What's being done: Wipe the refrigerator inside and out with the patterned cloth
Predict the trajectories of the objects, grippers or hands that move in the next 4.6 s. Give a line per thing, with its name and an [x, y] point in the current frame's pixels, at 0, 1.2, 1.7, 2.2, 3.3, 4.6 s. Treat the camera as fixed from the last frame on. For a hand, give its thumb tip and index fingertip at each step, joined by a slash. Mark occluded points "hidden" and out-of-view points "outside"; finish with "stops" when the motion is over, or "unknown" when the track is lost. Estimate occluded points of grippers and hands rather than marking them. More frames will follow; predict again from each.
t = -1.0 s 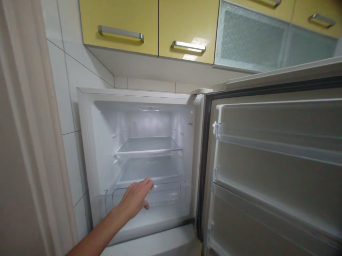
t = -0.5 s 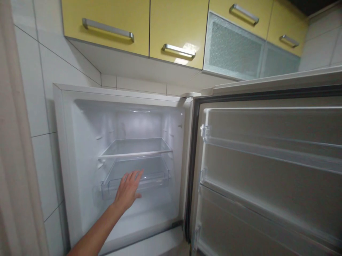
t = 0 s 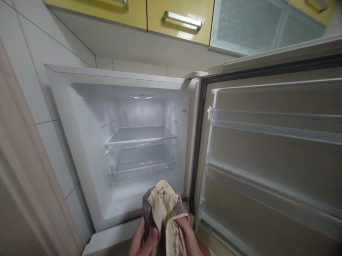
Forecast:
brown and cream patterned cloth: [165, 217] [160, 218] [166, 223] [166, 222] [154, 218] [121, 208]
left hand: [150, 221]/[151, 209] [160, 229]/[151, 198] [139, 232]/[145, 218] [144, 247]/[155, 229] [130, 176]/[132, 177] [76, 167]/[73, 168]
right hand: [174, 215]/[168, 212] [163, 197]/[160, 193] [170, 185]/[167, 190] unknown

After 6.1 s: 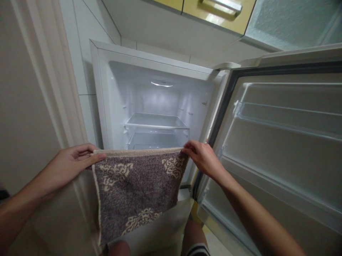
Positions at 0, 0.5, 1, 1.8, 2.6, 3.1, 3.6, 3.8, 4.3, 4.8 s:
brown and cream patterned cloth: [138, 191] [148, 198] [160, 199] [152, 203] [154, 197] [161, 202] [165, 196] [163, 194] [150, 198] [148, 178]
left hand: [108, 153]/[102, 157] [153, 156]/[148, 151] [155, 160]/[154, 162] [155, 160]/[159, 161] [160, 165]/[161, 166] [159, 167]/[155, 170] [145, 215]/[146, 197] [149, 213]/[153, 197] [141, 177]/[131, 174] [137, 169]/[130, 168]
right hand: [183, 149]/[184, 150] [148, 152]/[148, 152] [155, 160]/[158, 151] [157, 164]/[155, 154] [158, 164]/[155, 158] [162, 175]/[161, 158] [173, 166]/[170, 154] [173, 165]/[171, 154] [174, 164]/[168, 156] [173, 153]/[165, 148]

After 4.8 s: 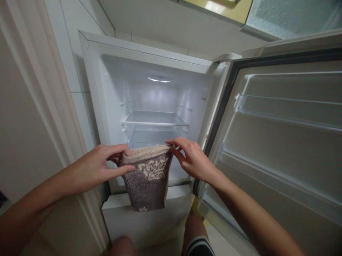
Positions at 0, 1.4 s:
brown and cream patterned cloth: [148, 176] [150, 192]
left hand: [135, 168]/[129, 166] [140, 182]/[143, 180]
right hand: [172, 150]/[164, 146] [164, 177]/[158, 173]

